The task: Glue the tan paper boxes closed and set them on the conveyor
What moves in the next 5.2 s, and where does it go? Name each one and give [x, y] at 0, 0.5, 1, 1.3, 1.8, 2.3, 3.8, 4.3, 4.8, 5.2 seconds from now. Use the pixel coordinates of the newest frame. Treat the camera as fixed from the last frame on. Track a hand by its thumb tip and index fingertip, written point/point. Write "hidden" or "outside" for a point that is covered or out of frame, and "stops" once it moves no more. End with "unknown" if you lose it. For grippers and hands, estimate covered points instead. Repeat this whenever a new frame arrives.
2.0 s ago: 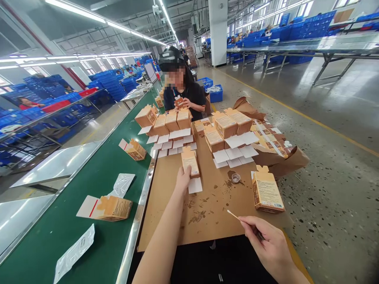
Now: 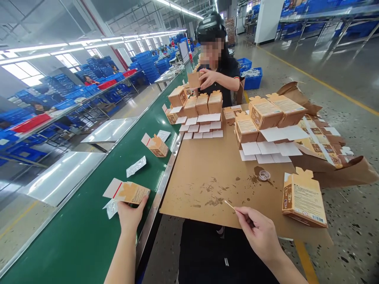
cotton swab: [231, 206] [267, 220] [275, 227] [239, 215] [226, 203] [245, 213] [271, 225] [273, 188] [264, 174] [267, 174]
tan paper box: [132, 193] [174, 131] stops
tan paper box: [246, 130] [246, 130] [237, 126] [208, 172] [206, 174] [214, 188] [160, 169] stops
tan paper box: hidden hidden hidden [243, 135] [243, 135] [243, 135] [243, 135] [228, 144] [209, 171] [210, 172]
left hand: [150, 196]/[129, 193] [200, 146]/[195, 147] [236, 131]/[230, 132] [209, 179]/[201, 172] [214, 187]/[201, 178] [217, 201]/[200, 189] [223, 141]/[217, 143] [229, 150]/[224, 150] [215, 186]/[205, 176] [217, 187]/[206, 176]
right hand: [239, 211]/[233, 215] [279, 230]/[270, 230] [289, 241]/[277, 239] [249, 221]/[239, 222] [227, 211]/[224, 220] [252, 221]/[244, 222] [281, 237]/[273, 235] [283, 194]/[275, 201] [269, 174]/[270, 184] [272, 175]/[272, 185]

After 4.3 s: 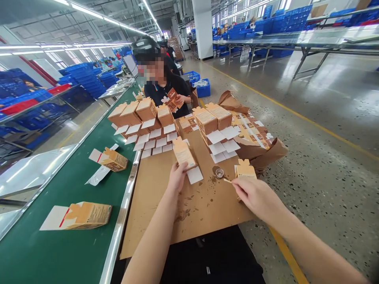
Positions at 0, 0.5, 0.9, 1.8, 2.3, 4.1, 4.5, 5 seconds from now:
cotton swab: [229, 181] [223, 170] [224, 170] [206, 208] [208, 217] [236, 222] [201, 212] [196, 207]
tan paper box: [184, 154] [170, 187] [169, 188] [173, 195] [176, 200] [103, 177] stops
tan paper box: [206, 121] [206, 121] [206, 121] [206, 121] [206, 121] [190, 122] [163, 189] [164, 189]
left hand: [189, 158]/[186, 158] [182, 198]/[173, 190] [183, 199]/[174, 191] [187, 207]/[171, 195] [184, 210]/[166, 204] [194, 122]/[193, 125] [172, 197]/[161, 192] [180, 198]/[164, 196]
right hand: [236, 184]/[232, 192] [227, 169]/[229, 177] [228, 170]/[230, 178] [212, 211]/[206, 216] [215, 219]/[210, 226] [248, 233]/[240, 231] [209, 215]/[201, 220] [202, 210]/[199, 219]

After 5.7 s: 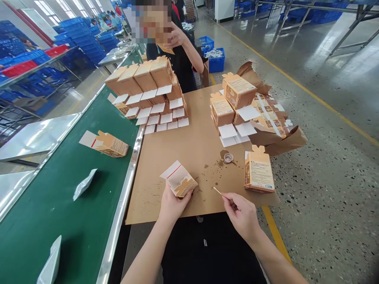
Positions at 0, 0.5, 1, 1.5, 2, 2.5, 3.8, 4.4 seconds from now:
cotton swab: [219, 192] [216, 196] [214, 195] [235, 210] [235, 179] [231, 156] [196, 201] [210, 203]
tan paper box: [181, 181] [82, 210] [73, 206] stops
tan paper box: [221, 109] [221, 109] [221, 109] [221, 109] [199, 135] [159, 187] [163, 175] [173, 190]
left hand: [189, 189]/[181, 180] [125, 200]/[109, 197] [118, 207]/[86, 216] [224, 106]/[213, 115] [191, 148]/[189, 146] [152, 194]/[163, 182] [174, 181]/[167, 179] [185, 198]/[175, 187]
right hand: [223, 196]/[218, 200] [221, 200]/[217, 203] [220, 200]/[215, 204] [243, 220]/[236, 218] [244, 185]/[234, 187] [234, 158]/[234, 166] [199, 202]/[195, 208] [217, 207]/[211, 212]

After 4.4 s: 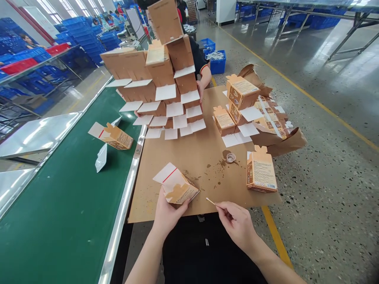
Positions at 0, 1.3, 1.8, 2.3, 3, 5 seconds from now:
cotton swab: [212, 202] [215, 199] [222, 198] [230, 196] [191, 197] [223, 195]
tan paper box: [179, 187] [73, 111] stops
tan paper box: [117, 64] [117, 64] [117, 64] [44, 95] [157, 181] [118, 127]
left hand: [188, 197]/[177, 186] [105, 201]/[75, 212] [107, 87]/[106, 98] [84, 117]/[95, 117] [169, 186]/[163, 183] [133, 110]/[132, 116]

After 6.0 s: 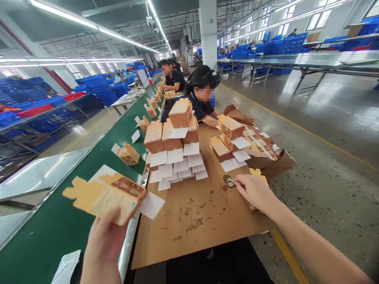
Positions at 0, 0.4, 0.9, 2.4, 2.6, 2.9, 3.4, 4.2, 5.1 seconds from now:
cotton swab: [233, 181] [233, 181] [204, 225] [213, 226] [213, 224] [231, 218] [232, 218] [188, 226] [213, 230]
tan paper box: [155, 179] [166, 209] [168, 208] [89, 244] [90, 240] [129, 160] stops
tan paper box: hidden hidden hidden [151, 159] [151, 159] [151, 159] [153, 175] [157, 208] [115, 237]
right hand: [238, 182]/[237, 190] [236, 181]/[238, 190] [211, 227]/[206, 235] [220, 230]/[217, 235] [219, 229]/[217, 233] [236, 225]/[234, 226] [240, 225]/[236, 226] [191, 225]/[195, 240] [220, 234]/[218, 242]

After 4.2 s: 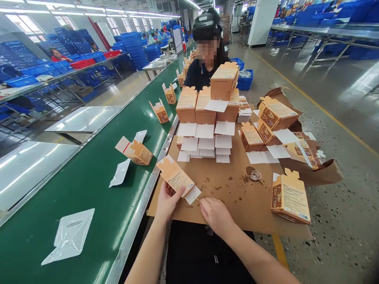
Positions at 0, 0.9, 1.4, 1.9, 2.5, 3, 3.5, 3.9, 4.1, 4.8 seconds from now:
cotton swab: [198, 200] [222, 212] [233, 207] [236, 207] [206, 205] [210, 202] [225, 215] [225, 215] [219, 213] [253, 205]
tan paper box: [175, 175] [137, 187] [143, 145] stops
tan paper box: [187, 104] [187, 104] [187, 104] [187, 104] [184, 177] [185, 179] [192, 191] [123, 196] [123, 185] [126, 169]
left hand: [184, 185]/[175, 180] [154, 192]/[132, 194] [125, 189]/[95, 189] [186, 101]/[180, 107] [192, 187]/[182, 181] [194, 191]/[180, 182] [198, 201]/[181, 192] [140, 200]/[112, 202] [138, 189]/[114, 192] [186, 118]/[182, 125]
right hand: [201, 200]/[201, 213] [229, 218]/[224, 223] [239, 213]/[234, 216] [242, 214]/[237, 215] [212, 209]/[206, 216] [216, 206]/[211, 214] [233, 221]/[227, 226] [232, 222]/[227, 226] [227, 219]/[221, 222] [265, 211]/[258, 214]

